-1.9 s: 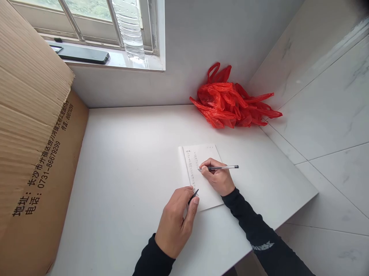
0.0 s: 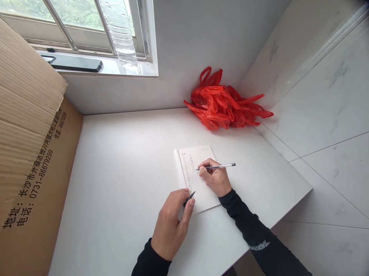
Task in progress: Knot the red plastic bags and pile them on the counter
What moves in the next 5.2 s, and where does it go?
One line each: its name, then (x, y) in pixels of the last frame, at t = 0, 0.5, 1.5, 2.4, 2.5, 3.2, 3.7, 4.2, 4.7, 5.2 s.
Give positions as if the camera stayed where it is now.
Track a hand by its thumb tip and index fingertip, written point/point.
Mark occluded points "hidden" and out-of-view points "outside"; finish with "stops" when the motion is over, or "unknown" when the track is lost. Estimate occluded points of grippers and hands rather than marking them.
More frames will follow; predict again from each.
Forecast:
clear pen with black grip: (216, 167) (214, 167) (215, 168) (221, 166) (224, 168) (223, 178) (214, 165) (213, 165) (213, 165) (220, 165)
right hand: (201, 167)/(199, 170) (200, 169)/(198, 171) (201, 170)/(199, 172) (205, 165)/(203, 168) (208, 165)/(206, 166) (208, 171)/(204, 174) (200, 164)/(199, 166) (200, 164)/(198, 167) (200, 166)/(198, 168) (206, 160)/(205, 163)

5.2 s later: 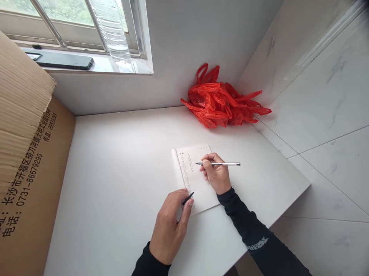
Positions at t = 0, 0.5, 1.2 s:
clear pen with black grip: (219, 164) (212, 178) (213, 158)
right hand: (204, 160)/(203, 163) (199, 178)/(199, 185) (199, 159)/(197, 161)

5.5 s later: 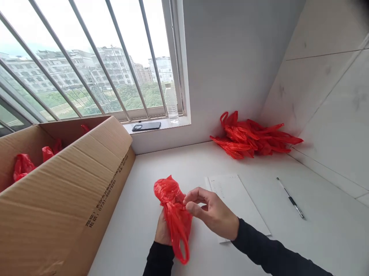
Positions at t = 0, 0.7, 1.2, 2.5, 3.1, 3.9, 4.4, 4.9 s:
red plastic bag: (172, 205) (195, 205) (196, 212) (198, 206) (194, 207) (197, 205) (182, 198) (190, 190)
left hand: (175, 196)/(182, 195) (194, 200)/(195, 193) (193, 200)/(190, 192) (193, 201)/(192, 192) (190, 200)/(189, 198) (196, 202)/(195, 195) (179, 196)/(180, 195) (194, 203)/(187, 191)
right hand: (190, 197)/(188, 197) (201, 187)/(198, 185) (200, 192)/(199, 194) (204, 189)/(202, 190) (198, 197)/(197, 187) (200, 195)/(201, 186) (194, 204)/(189, 195) (203, 189)/(199, 186)

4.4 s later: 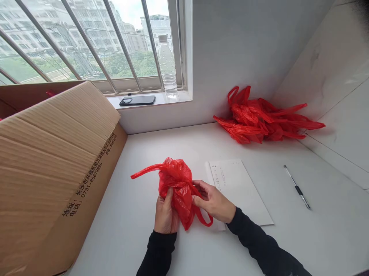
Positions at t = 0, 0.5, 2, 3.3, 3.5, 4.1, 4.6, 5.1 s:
red plastic bag: (178, 188) (187, 178) (184, 185) (155, 164) (135, 144) (129, 140) stops
red plastic bag: hidden hidden hidden hidden hidden hidden (245, 115) (231, 109)
left hand: (174, 185)/(175, 183) (191, 194)/(183, 178) (188, 190)/(180, 175) (154, 157)/(153, 156) (137, 142)/(133, 137) (149, 167)/(141, 170) (177, 165)/(178, 171) (169, 170)/(171, 179)
right hand: (192, 195)/(186, 183) (203, 179)/(198, 174) (192, 198)/(189, 178) (194, 192)/(190, 180) (196, 188)/(191, 181) (210, 169)/(205, 164) (239, 114)/(237, 110) (242, 102)/(242, 99)

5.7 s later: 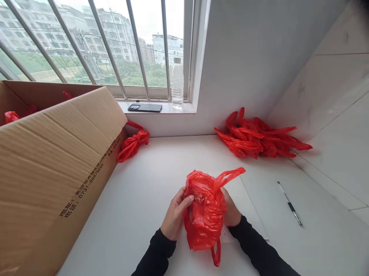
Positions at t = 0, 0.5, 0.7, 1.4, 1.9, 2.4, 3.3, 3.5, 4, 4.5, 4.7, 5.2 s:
red plastic bag: (204, 209) (206, 210) (203, 207) (205, 205) (206, 202) (211, 196) (208, 194) (206, 192) (208, 191) (202, 189) stops
left hand: (194, 194)/(197, 187) (195, 193)/(198, 191) (191, 192)/(192, 190) (196, 193)/(197, 188) (200, 195)/(199, 186) (202, 197)/(200, 191) (203, 205)/(197, 182) (203, 202)/(195, 182) (200, 195)/(197, 186) stops
right hand: (209, 189)/(205, 186) (216, 187)/(207, 194) (223, 184)/(207, 192) (207, 197)/(204, 194) (210, 194)/(206, 193) (216, 187)/(211, 184) (214, 188)/(210, 183) (211, 194)/(207, 181) (212, 190)/(210, 181) (207, 202)/(205, 181) (208, 200)/(207, 182) (209, 196)/(205, 186)

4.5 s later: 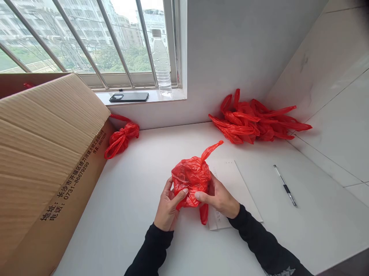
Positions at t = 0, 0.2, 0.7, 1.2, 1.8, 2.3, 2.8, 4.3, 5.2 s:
red plastic bag: (192, 182) (193, 182) (192, 182) (195, 183) (196, 188) (202, 173) (185, 180) (134, 133) (131, 131)
left hand: (189, 188)/(182, 175) (190, 189)/(184, 174) (192, 189)/(183, 174) (184, 185)/(184, 174) (175, 182)/(182, 179) (184, 186)/(182, 173) (174, 179)/(176, 176) (138, 135)/(130, 124) (148, 136)/(146, 130)
right hand: (197, 195)/(195, 173) (197, 193)/(197, 174) (198, 189)/(195, 178) (201, 188)/(198, 178) (204, 193)/(197, 182) (205, 187)/(201, 170) (197, 198)/(187, 186) (200, 179)/(194, 180) (200, 177)/(194, 180)

